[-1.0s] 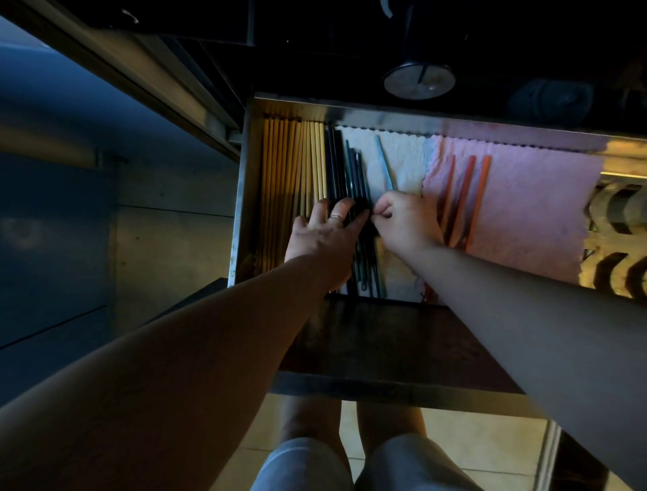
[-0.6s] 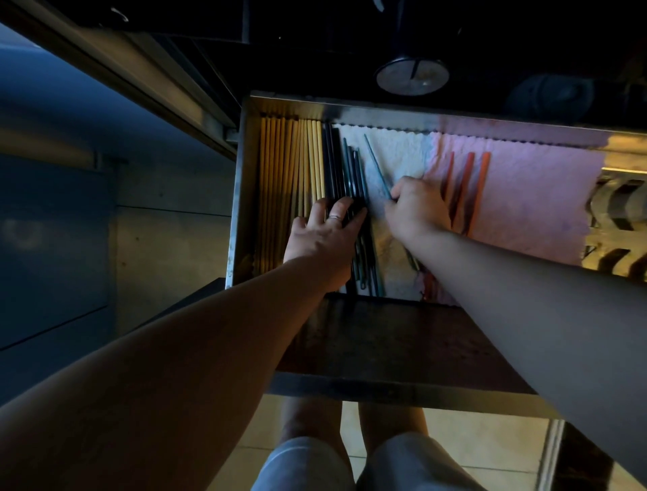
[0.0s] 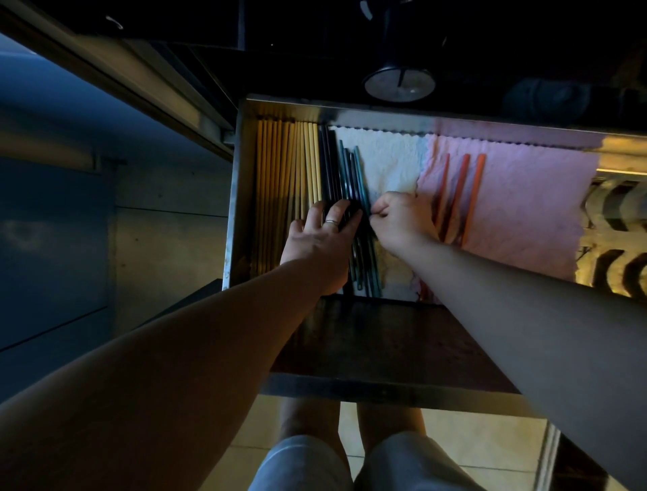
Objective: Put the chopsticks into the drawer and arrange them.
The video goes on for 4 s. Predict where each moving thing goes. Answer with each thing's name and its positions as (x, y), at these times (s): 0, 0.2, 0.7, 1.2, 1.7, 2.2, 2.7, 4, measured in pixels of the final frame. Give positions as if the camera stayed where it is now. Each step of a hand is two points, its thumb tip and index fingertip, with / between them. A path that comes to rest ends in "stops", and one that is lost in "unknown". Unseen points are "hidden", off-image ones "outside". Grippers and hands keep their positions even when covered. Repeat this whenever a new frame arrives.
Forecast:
red chopstick: (436, 225) (436, 225) (436, 225) (441, 226) (440, 226) (387, 220) stops
red chopstick: (448, 226) (448, 226) (448, 226) (448, 226) (445, 225) (387, 219) (383, 220) (383, 223)
orange chopstick: (467, 225) (467, 225) (472, 230) (475, 229) (473, 229) (433, 233) (410, 229) (416, 223)
left hand: (337, 258)/(360, 201) (340, 258)/(362, 201) (405, 257)/(411, 227) (448, 239)/(426, 231) (446, 234)/(428, 238) (393, 225)/(383, 229) (387, 224)/(371, 230) (368, 260)/(380, 205)
right hand: (372, 215)/(368, 214) (388, 209)/(382, 206) (463, 235)/(455, 230) (465, 240)/(472, 237) (452, 229)/(453, 233) (411, 240)/(422, 253) (389, 232)/(404, 244) (414, 229)/(402, 216)

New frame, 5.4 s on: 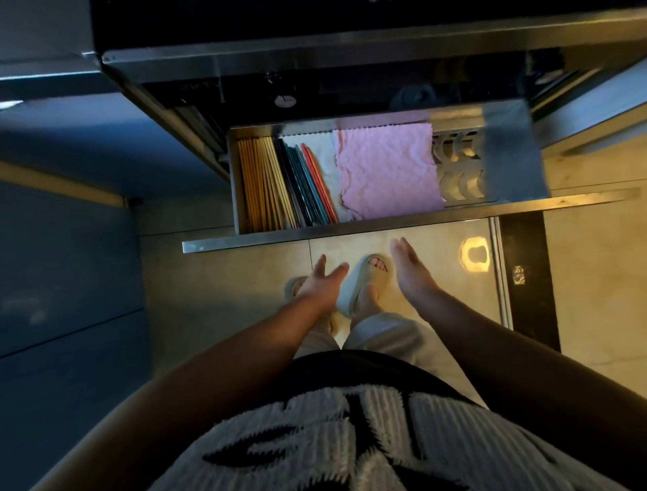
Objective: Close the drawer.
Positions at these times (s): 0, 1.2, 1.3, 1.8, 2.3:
stainless steel drawer: (389, 182) (390, 147) (389, 137) (387, 116) (386, 113)
left hand: (348, 262)/(325, 253) (342, 143)/(352, 163) (346, 126)/(353, 148) (356, 58)/(357, 91) (356, 61)/(354, 87)
right hand: (394, 239)/(402, 240) (503, 123)/(433, 156) (501, 109)/(433, 139) (490, 50)/(432, 88) (484, 50)/(433, 81)

